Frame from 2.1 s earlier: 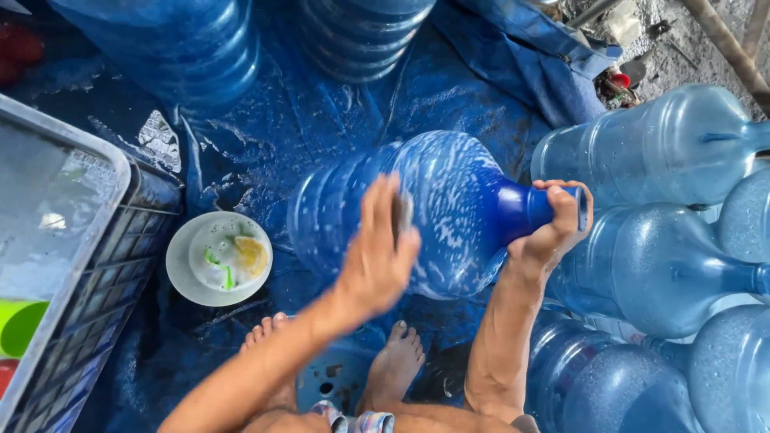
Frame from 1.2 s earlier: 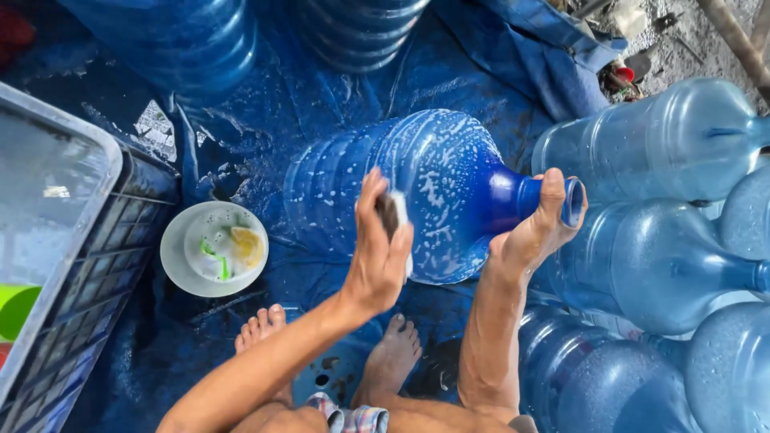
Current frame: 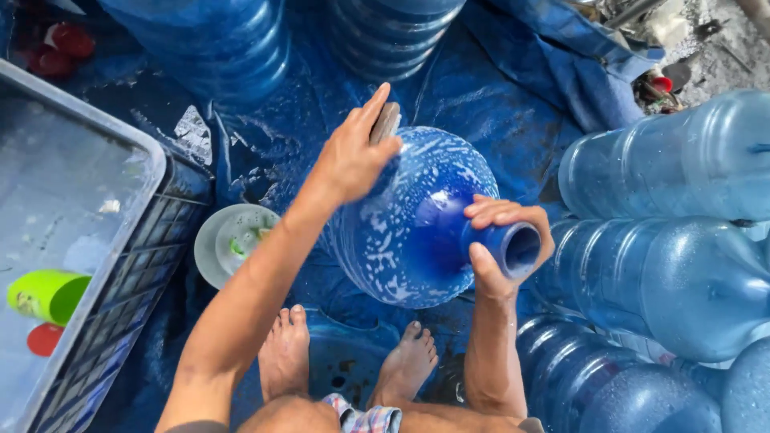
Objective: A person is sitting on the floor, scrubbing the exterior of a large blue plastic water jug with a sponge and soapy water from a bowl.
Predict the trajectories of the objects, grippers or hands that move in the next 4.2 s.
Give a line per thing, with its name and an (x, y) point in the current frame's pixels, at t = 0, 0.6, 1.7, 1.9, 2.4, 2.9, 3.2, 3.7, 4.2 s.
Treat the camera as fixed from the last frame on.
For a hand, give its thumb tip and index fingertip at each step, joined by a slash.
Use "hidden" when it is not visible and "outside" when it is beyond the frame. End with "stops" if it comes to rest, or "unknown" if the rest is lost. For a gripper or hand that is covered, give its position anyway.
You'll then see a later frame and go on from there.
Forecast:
soapy blue water jug: (409, 214) (420, 185) (409, 218) (410, 212) (418, 200) (434, 197) (438, 195) (457, 214) (423, 217)
small scrub brush: (385, 127) (443, 201) (431, 118) (437, 138) (431, 125) (415, 133) (404, 133) (404, 163) (461, 146)
left hand: (398, 152)/(384, 86) (451, 228)/(450, 168) (439, 136)/(437, 109) (440, 161)/(445, 126) (438, 151)/(434, 107) (417, 163)/(423, 120) (416, 147)/(399, 95) (410, 178)/(403, 127) (465, 165)/(471, 120)
right hand: (475, 239)/(505, 220) (485, 194)/(512, 178) (451, 243)/(484, 210) (466, 233)/(495, 202) (482, 203)/(514, 181) (478, 238)/(509, 200) (470, 224)/(503, 185) (457, 238)/(489, 204) (477, 233)/(511, 224)

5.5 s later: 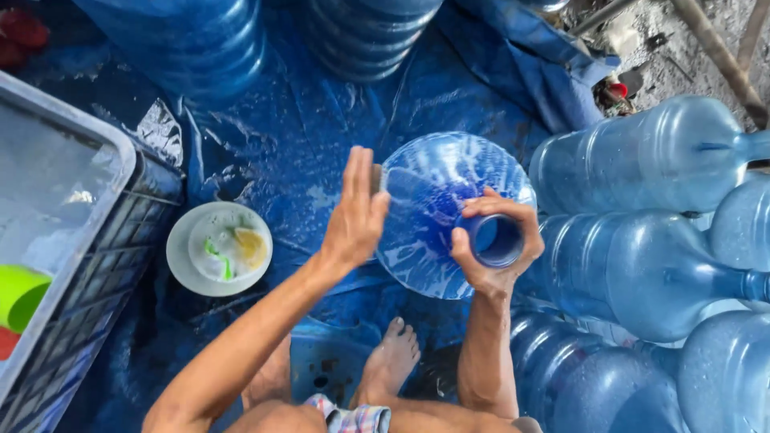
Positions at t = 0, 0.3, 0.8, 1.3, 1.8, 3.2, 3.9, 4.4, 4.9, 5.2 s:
soapy blue water jug: (448, 214) (437, 212) (465, 207) (452, 208) (431, 221) (432, 220) (430, 218) (425, 227) (427, 220) (414, 233)
small scrub brush: (375, 183) (380, 207) (224, 244) (334, 230) (384, 213) (392, 238) (373, 222) (375, 190) (379, 230) (380, 155)
left hand: (382, 199)/(368, 155) (389, 222)/(379, 175) (232, 251)/(211, 224) (336, 224)/(327, 188) (396, 224)/(389, 184) (409, 259)/(384, 206) (383, 232)/(368, 185) (380, 207)/(372, 157) (382, 247)/(373, 196) (383, 168)/(380, 138)
right hand: (446, 229)/(481, 214) (506, 239)/(534, 224) (573, 243)/(593, 219) (567, 243)/(586, 227) (559, 239)/(579, 228) (561, 237)/(577, 225) (578, 240)/(597, 214) (549, 239)/(573, 216) (553, 227)/(574, 210) (538, 245)/(560, 219)

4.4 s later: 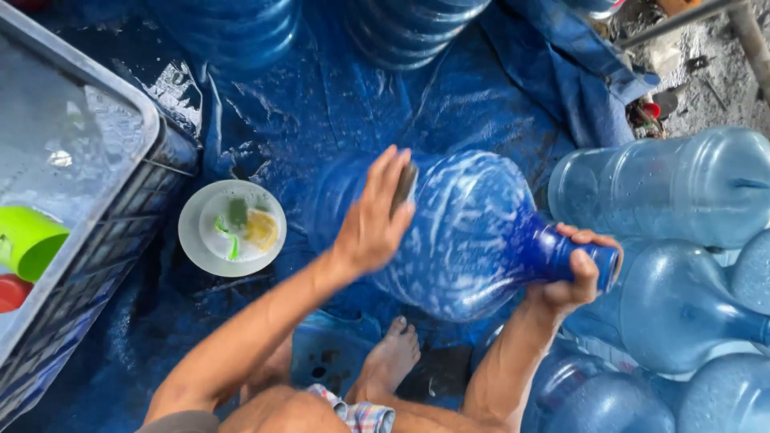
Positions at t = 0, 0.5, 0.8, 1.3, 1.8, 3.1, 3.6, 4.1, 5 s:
soapy blue water jug: (448, 231) (450, 224) (436, 236) (443, 225) (454, 232) (447, 229) (446, 221) (452, 221) (460, 214)
small scrub brush: (405, 189) (407, 231) (412, 152) (422, 169) (410, 156) (418, 189) (384, 181) (376, 163) (395, 238)
left hand: (408, 206)/(407, 155) (408, 249)/(406, 196) (414, 166)/(412, 133) (422, 188)/(422, 139) (416, 168)/(411, 128) (423, 210)/(423, 164) (392, 193)/(384, 150) (383, 176)/(379, 138) (405, 253)/(391, 209)
right hand: (577, 260)/(605, 240) (582, 248)/(606, 233) (565, 266)/(591, 241) (579, 251)/(605, 234) (592, 258)/(615, 241) (575, 262)/(603, 244) (570, 246)/(601, 233) (572, 292)/(599, 265) (616, 243)/(621, 237)

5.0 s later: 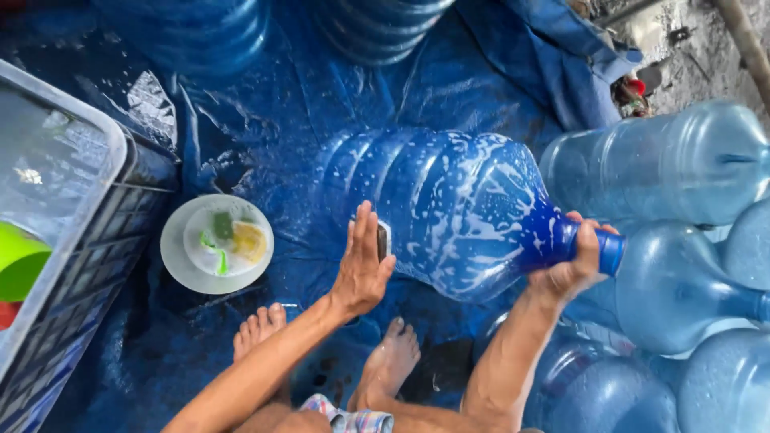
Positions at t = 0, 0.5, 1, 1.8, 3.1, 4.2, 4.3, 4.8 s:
soapy blue water jug: (448, 212) (448, 213) (446, 201) (426, 230) (444, 205) (441, 238) (446, 227) (452, 225)
small scrub brush: (383, 243) (385, 238) (390, 241) hidden (379, 177) (383, 172) (388, 212) (402, 235)
left hand: (394, 257)/(375, 215) (395, 257)/(379, 207) (406, 266)/(403, 235) (409, 136)/(414, 141) (388, 187)/(382, 143) (393, 182)/(391, 146) (407, 217)/(400, 177) (411, 250)/(407, 204)
right hand: (605, 232)/(609, 225) (587, 226)/(610, 218) (581, 215)/(602, 207) (548, 244)/(581, 216) (585, 203)/(605, 190) (576, 245)/(601, 225) (590, 226)/(610, 220) (595, 221)/(612, 216)

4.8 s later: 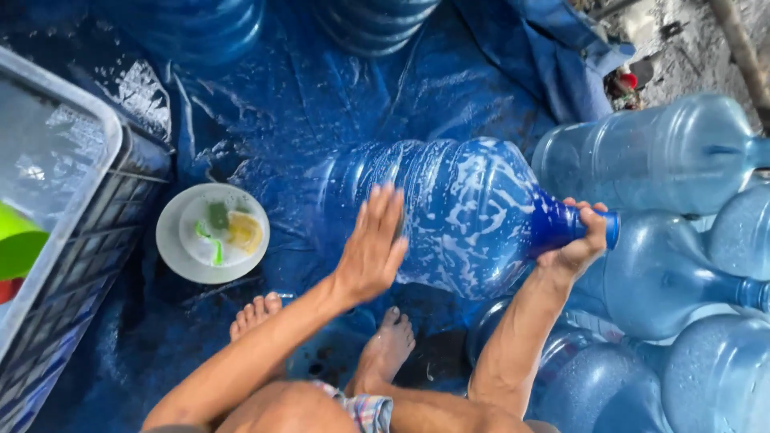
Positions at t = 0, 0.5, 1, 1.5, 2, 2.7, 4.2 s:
soapy blue water jug: (445, 216) (458, 214) (450, 211) (450, 217) (451, 224) (456, 221) (450, 237)
small scrub brush: (396, 226) (344, 180) (378, 185) (368, 194) (348, 208) (343, 202) (363, 229)
left hand: (405, 240)/(401, 195) (350, 191)/(336, 156) (388, 194)/(384, 152) (375, 210)/(368, 170) (354, 216)/(344, 183) (354, 215)/(338, 174) (372, 243)/(366, 204)
right hand: (584, 212)/(601, 208) (593, 223)/(605, 226) (588, 210)/(604, 214) (584, 225)/(603, 217) (584, 268)/(604, 241) (591, 231)/(605, 222) (582, 244)/(601, 235)

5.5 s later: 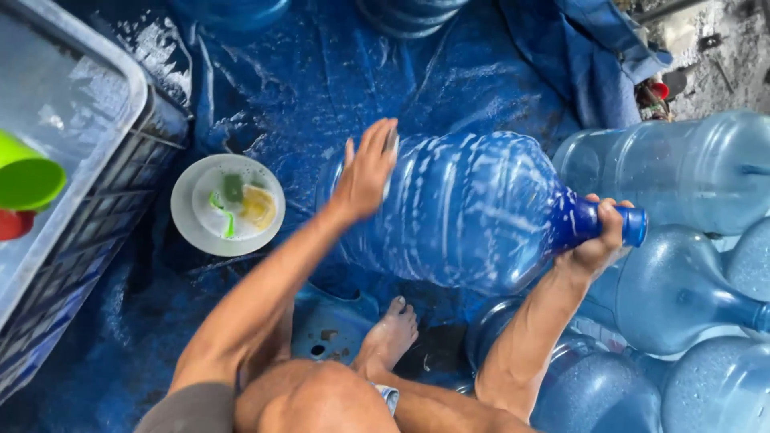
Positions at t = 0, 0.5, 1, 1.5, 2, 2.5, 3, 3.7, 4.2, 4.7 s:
soapy blue water jug: (463, 210) (457, 219) (450, 215) (455, 221) (454, 217) (453, 205) (431, 195) (468, 161) (450, 196) (446, 204)
small scrub brush: (390, 150) (400, 136) (405, 140) (423, 150) (453, 160) (455, 227) (234, 196) (335, 164) (408, 107) (405, 130)
left hand: (394, 154)/(395, 123) (407, 150)/(407, 116) (407, 152)/(408, 115) (427, 139)/(431, 118) (455, 180)/(461, 132) (458, 239)/(467, 191) (247, 195)/(232, 169) (340, 180)/(341, 129) (415, 123)/(413, 88) (409, 148)/(413, 110)
right hand: (604, 202)/(625, 204) (593, 213)/(619, 206) (593, 208)/(620, 198) (591, 221)/(618, 216) (588, 210)/(614, 204) (593, 209)/(615, 208) (531, 226)/(523, 234) (434, 88)/(439, 81) (432, 159)/(442, 136) (418, 194)/(431, 166)

